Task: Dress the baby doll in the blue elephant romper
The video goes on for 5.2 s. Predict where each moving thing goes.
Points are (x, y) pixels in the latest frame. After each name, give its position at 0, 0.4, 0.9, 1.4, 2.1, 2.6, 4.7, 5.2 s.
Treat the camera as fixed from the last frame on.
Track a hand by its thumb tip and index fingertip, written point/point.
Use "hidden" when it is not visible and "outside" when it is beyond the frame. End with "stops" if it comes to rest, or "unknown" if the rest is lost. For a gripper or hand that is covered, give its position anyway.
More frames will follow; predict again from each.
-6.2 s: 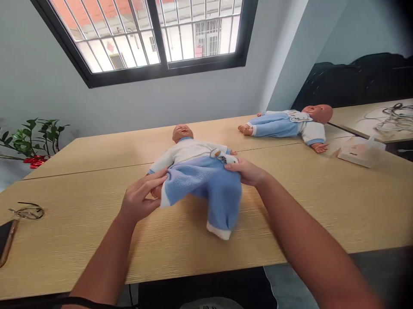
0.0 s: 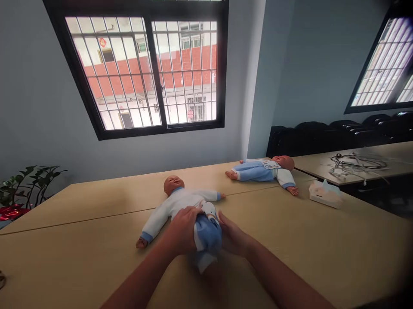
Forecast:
baby doll in white top: (188, 209) (190, 209) (192, 209) (192, 209) (194, 210) (192, 210) (191, 219) (183, 222)
blue elephant romper: (206, 232) (206, 235) (210, 233) (208, 234) (204, 232) (204, 235) (198, 243) (186, 244)
left hand: (202, 238)/(205, 215) (195, 228)/(196, 232) (206, 235)/(208, 225) (204, 243)/(199, 230) (236, 269)/(244, 256) (188, 233)/(185, 228) (177, 226)/(172, 224) (164, 263)/(154, 245)
right hand: (216, 210)/(199, 220) (211, 214)/(203, 222) (210, 215)/(203, 221) (212, 208)/(212, 224) (215, 215)/(213, 215) (215, 232)/(212, 212) outside (213, 298)/(209, 292)

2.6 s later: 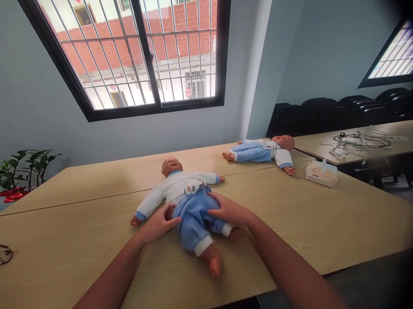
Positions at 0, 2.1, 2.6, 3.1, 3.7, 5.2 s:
baby doll in white top: (186, 190) (183, 200) (174, 203) (172, 206) (179, 212) (182, 214)
blue elephant romper: (197, 213) (192, 220) (177, 222) (175, 227) (181, 234) (183, 238)
left hand: (181, 212)/(179, 207) (170, 205)/(167, 203) (157, 238)/(148, 222) (192, 302)/(200, 292) outside unknown
right hand: (208, 210)/(206, 191) outside (200, 269)/(197, 264) (186, 223)/(184, 219) (209, 196)/(209, 193) (205, 227)/(213, 208)

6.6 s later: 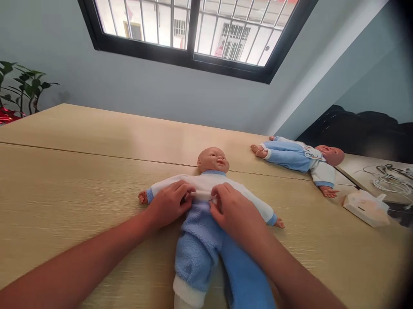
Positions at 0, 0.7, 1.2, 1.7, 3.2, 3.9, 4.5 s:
baby doll in white top: (210, 204) (210, 204) (210, 204) (210, 204) hidden (220, 216) (227, 223)
blue elephant romper: (212, 236) (211, 238) (211, 242) (215, 250) (212, 241) (218, 245) (221, 256)
left hand: (191, 196)/(193, 193) (196, 209)/(195, 207) (191, 204)/(191, 203) (183, 203)/(180, 205) (173, 201)/(170, 203) stops
right hand: (215, 202)/(215, 198) (209, 218)/(215, 218) (214, 214)/(210, 218) (214, 218)/(208, 213) unknown

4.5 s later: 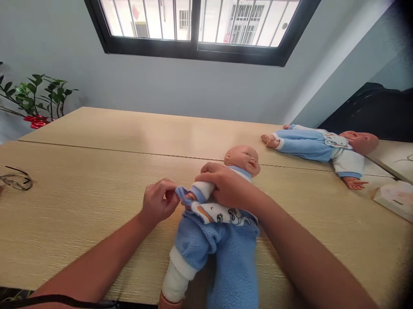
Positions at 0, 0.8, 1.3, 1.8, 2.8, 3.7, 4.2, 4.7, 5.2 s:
baby doll in white top: (229, 210) (222, 219) (222, 219) (216, 212) (218, 212) (219, 209) (227, 216) stops
blue elephant romper: (223, 240) (215, 251) (212, 253) (211, 237) (209, 242) (209, 245) (213, 250) (213, 251) (216, 255)
left hand: (176, 189)/(175, 191) (179, 186)/(175, 192) (176, 185)/(175, 191) (175, 202)/(186, 191) (165, 187)/(173, 177) (168, 193)/(175, 183) (225, 200)/(229, 184) (246, 207)/(246, 204) (249, 206)/(254, 205)
right hand: (216, 188)/(197, 188) (184, 183)/(195, 186) (182, 181)/(187, 189) (193, 168)/(198, 176) (175, 295)/(173, 299) (255, 230)/(252, 230) (257, 221)/(256, 219) (268, 223)/(268, 215) (297, 245)/(304, 226)

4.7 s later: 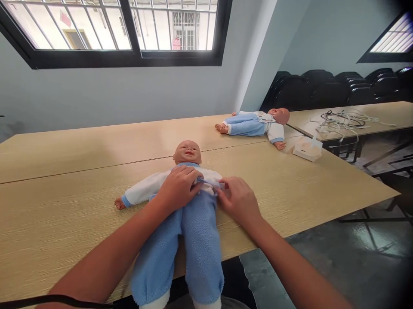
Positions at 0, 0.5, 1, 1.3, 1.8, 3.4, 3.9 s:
baby doll in white top: (187, 194) (187, 195) (188, 197) (192, 196) (191, 196) (191, 188) (201, 192)
blue elephant romper: (183, 225) (182, 226) (185, 229) (185, 228) (187, 228) (180, 216) (188, 220)
left hand: (201, 182)/(201, 180) (201, 180)/(205, 178) (197, 171)/(202, 171) (198, 171)/(201, 174) (205, 190)/(209, 182) (181, 165)/(178, 151) (230, 183)/(232, 176)
right hand: (220, 189)/(220, 183) (243, 198)/(246, 183) (213, 189)/(196, 183) (215, 190)/(204, 185) (221, 173)/(216, 183) (203, 166)/(207, 170) (220, 197)/(215, 193)

